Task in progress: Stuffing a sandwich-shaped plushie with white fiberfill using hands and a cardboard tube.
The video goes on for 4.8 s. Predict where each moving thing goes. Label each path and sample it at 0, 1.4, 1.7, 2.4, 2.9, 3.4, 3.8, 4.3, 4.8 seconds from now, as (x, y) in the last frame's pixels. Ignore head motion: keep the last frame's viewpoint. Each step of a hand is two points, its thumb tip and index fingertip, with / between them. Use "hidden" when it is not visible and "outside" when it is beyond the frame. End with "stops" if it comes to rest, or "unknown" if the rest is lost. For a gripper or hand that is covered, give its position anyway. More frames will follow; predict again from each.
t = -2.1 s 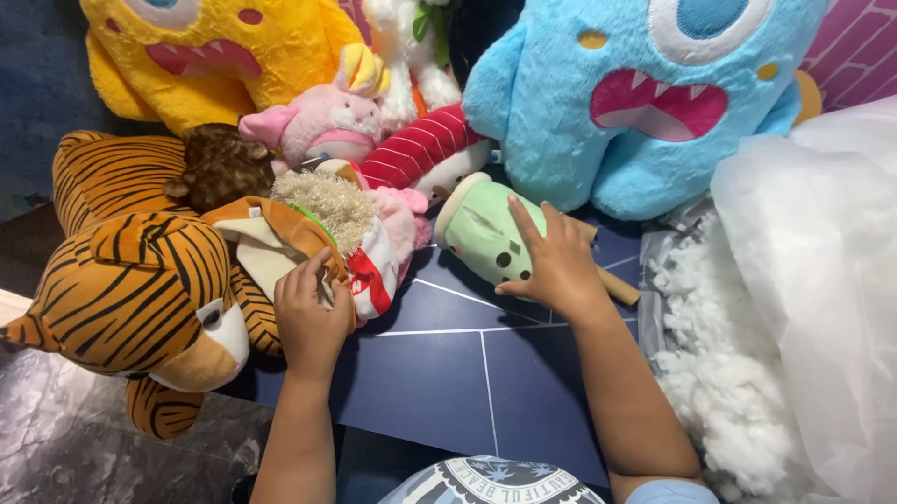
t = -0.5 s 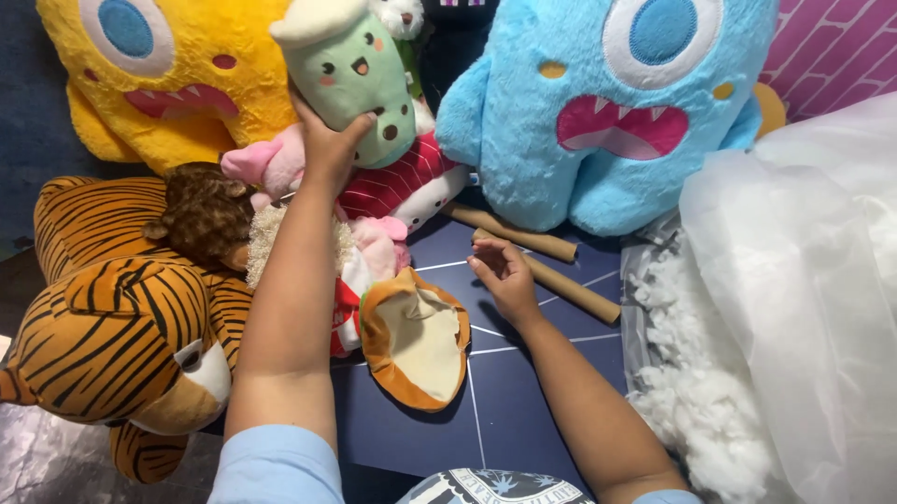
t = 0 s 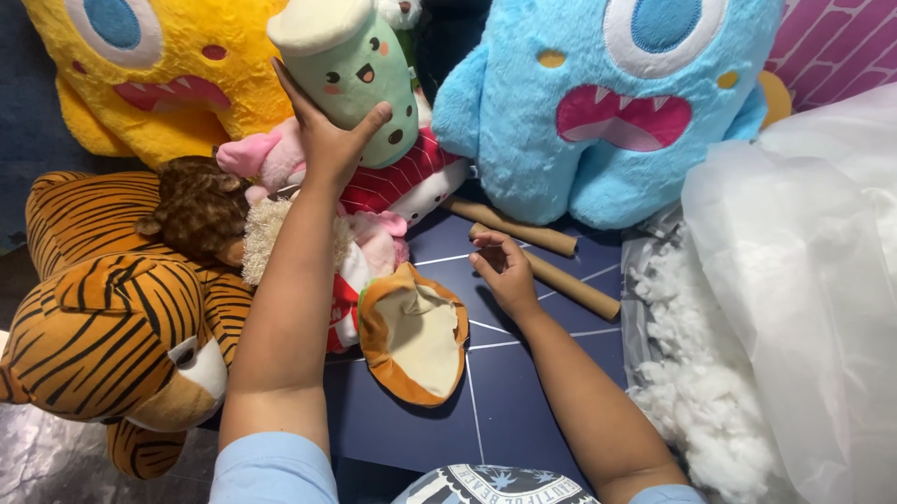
green bubble tea plushie: (350, 77) (365, 69) (366, 72) (371, 85) stops
sandwich-shaped plushie: (413, 337) (413, 337) (413, 337) (433, 340) (483, 327) stops
left hand: (387, 108)/(273, 62) (412, 105)/(277, 62) (416, 117)/(281, 67) (397, 323)/(405, 311) (515, 316)/(507, 275) (494, 309)/(499, 295) (490, 302)/(490, 297) (489, 311)/(491, 306) (484, 316)/(487, 307)
right hand: (473, 256)/(477, 240) (470, 259)/(472, 242) (470, 259)/(473, 242) (465, 293)/(446, 271) (512, 298)/(490, 261) (496, 300)/(472, 272) (498, 296)/(477, 269) (498, 307)/(476, 274) (545, 287)/(549, 259)

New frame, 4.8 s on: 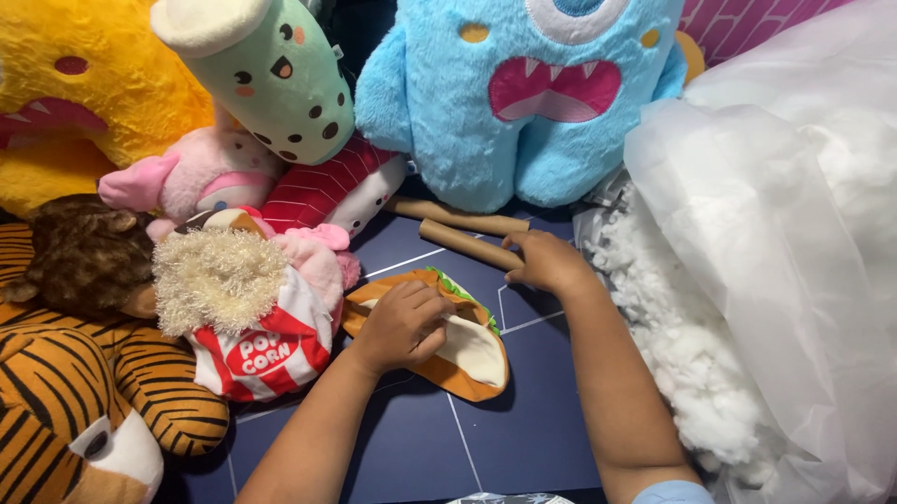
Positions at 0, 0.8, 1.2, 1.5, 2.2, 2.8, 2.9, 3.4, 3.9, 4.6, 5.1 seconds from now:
sandwich-shaped plushie: (446, 336) (447, 308) (448, 302) (444, 305) (438, 305) (438, 305) (438, 303) (434, 301) (435, 303) (432, 310) (430, 295)
small white fiberfill tuft: hidden hidden (550, 235) (459, 274) (448, 286) (446, 283) (444, 285) (440, 296) (439, 282) hidden hidden
left hand: (448, 324)/(450, 314) (439, 314)/(435, 312) (447, 297)/(447, 293) (439, 298)/(445, 292) (429, 286)/(412, 262) (431, 278)/(426, 272) (428, 275)/(426, 272) (420, 274)/(421, 271) (431, 279)/(429, 274) (416, 273)/(415, 269) (419, 275)/(417, 270)
right hand: (505, 279)/(504, 249) (621, 243)/(615, 226) (546, 239)/(532, 226) (456, 259)/(451, 248) (435, 299)/(444, 257) (436, 275)/(438, 257) (435, 280)/(441, 255) (440, 322)/(420, 279) (437, 286)/(441, 276) (455, 314)/(445, 294) (427, 365)/(423, 363)

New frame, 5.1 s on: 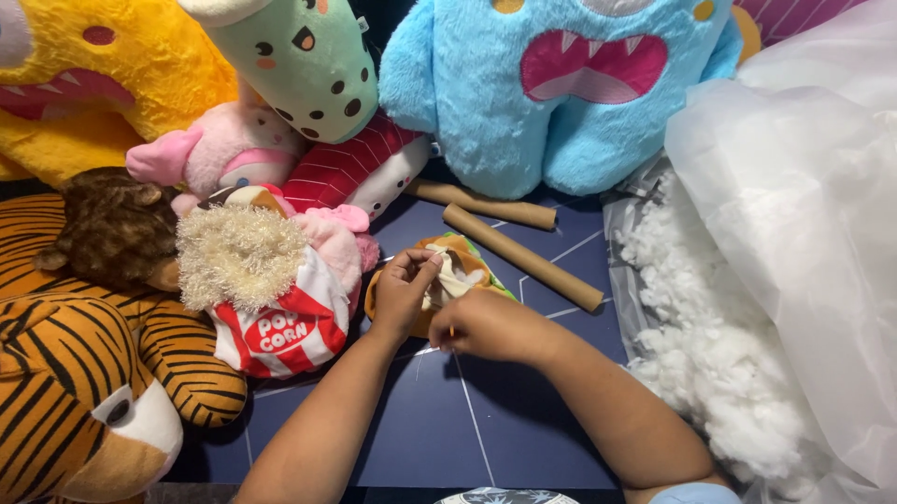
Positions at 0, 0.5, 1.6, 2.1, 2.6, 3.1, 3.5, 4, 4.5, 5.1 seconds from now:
sandwich-shaped plushie: (448, 280) (452, 300) stops
small white fiberfill tuft: hidden hidden (534, 225) (459, 282) (455, 272) hidden hidden hidden hidden hidden
right hand: (442, 352)/(439, 349) (465, 281)/(467, 272) (534, 231)/(528, 219) (461, 290)/(453, 273) (459, 272)/(455, 262) (482, 281)/(468, 271) (630, 234)/(634, 212) (616, 224)/(607, 226) (482, 257)/(485, 224) (506, 279)/(474, 247)

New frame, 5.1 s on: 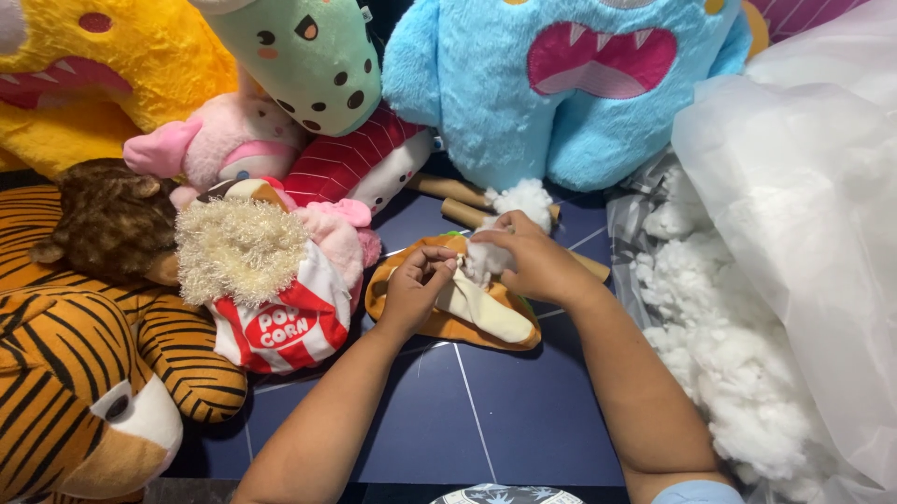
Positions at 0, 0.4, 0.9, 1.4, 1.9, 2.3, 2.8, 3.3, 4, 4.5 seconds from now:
white fiberfill clump: (486, 255) (483, 262) (500, 270) (487, 245) (475, 262) (463, 268) (469, 273) (476, 270) (490, 253) (504, 215)
left hand: (454, 261)/(454, 251) (454, 260)/(455, 250) (454, 260)/(455, 250) (454, 260)/(455, 250) (451, 263)/(451, 252) (436, 253)/(442, 245) (446, 259)/(455, 252) (476, 297)/(470, 262) (459, 289)/(461, 269) (450, 274)/(459, 251)
right hand: (507, 275)/(475, 243) (491, 264)/(475, 259) (513, 297)/(485, 238) (510, 241)/(486, 221) (484, 270)/(471, 255) (479, 268)/(461, 270) (457, 289)/(458, 279) (473, 284)/(486, 270) (506, 245)/(504, 237) (520, 192)/(541, 193)

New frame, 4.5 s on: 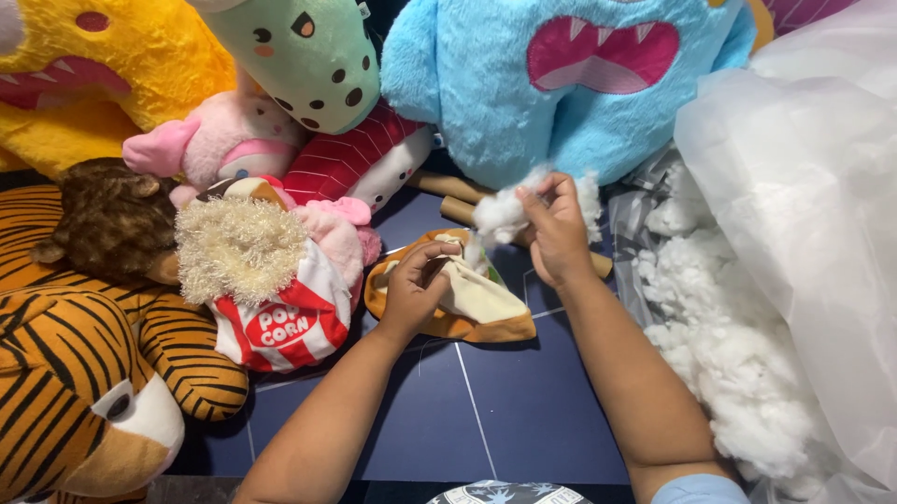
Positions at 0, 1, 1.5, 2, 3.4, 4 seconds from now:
white fiberfill clump: (505, 213) (471, 290) (472, 261) hidden hidden hidden
white fiberfill clump: (584, 203) (584, 203) (584, 203) (584, 203) (570, 195) (465, 249)
left hand: (450, 272)/(459, 249) (460, 270)/(468, 253) (444, 256)/(451, 247) (463, 267)/(470, 260) (454, 274)/(466, 269) (444, 263)/(447, 257)
right hand: (520, 190)/(542, 191) (469, 286)/(464, 283) (483, 295)/(464, 242) (475, 290)/(478, 287) (580, 218)/(574, 193) (469, 279)/(460, 258)

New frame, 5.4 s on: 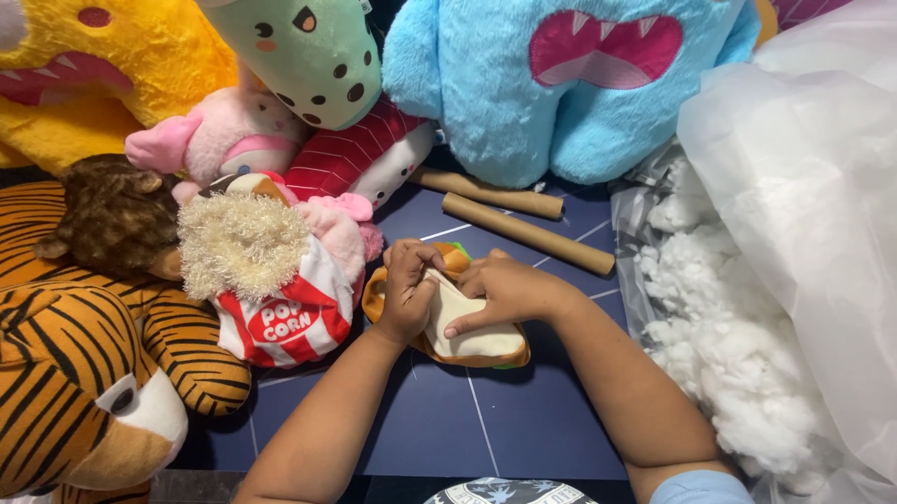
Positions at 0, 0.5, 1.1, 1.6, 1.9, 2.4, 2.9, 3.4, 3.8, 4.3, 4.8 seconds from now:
sandwich-shaped plushie: (453, 308) (455, 297) (460, 308) (460, 312) (460, 314) (459, 314) (457, 316) (457, 318) (446, 328) (465, 336) (463, 315)
small white fiberfill tuft: hidden hidden hidden hidden hidden (514, 277) (466, 260) (471, 267) hidden hidden hidden
left hand: (434, 282)/(440, 270) (461, 259)/(451, 242) (464, 269)/(455, 266) (452, 296)/(467, 268) (454, 299)/(474, 296) (455, 295)/(464, 292) (454, 294)/(459, 294) (449, 287)/(457, 287) (434, 274)/(443, 276) (458, 289)/(464, 290) (457, 313)/(464, 305)
right hand: (448, 338)/(475, 316) (464, 263)/(464, 260) (468, 276)/(487, 264) (644, 217)/(647, 196) (649, 225)/(644, 232) (510, 290)/(502, 281) (472, 279)/(470, 265) (468, 290)/(456, 252) (463, 308)/(449, 292) (473, 335)/(500, 330) (487, 339)/(484, 289)

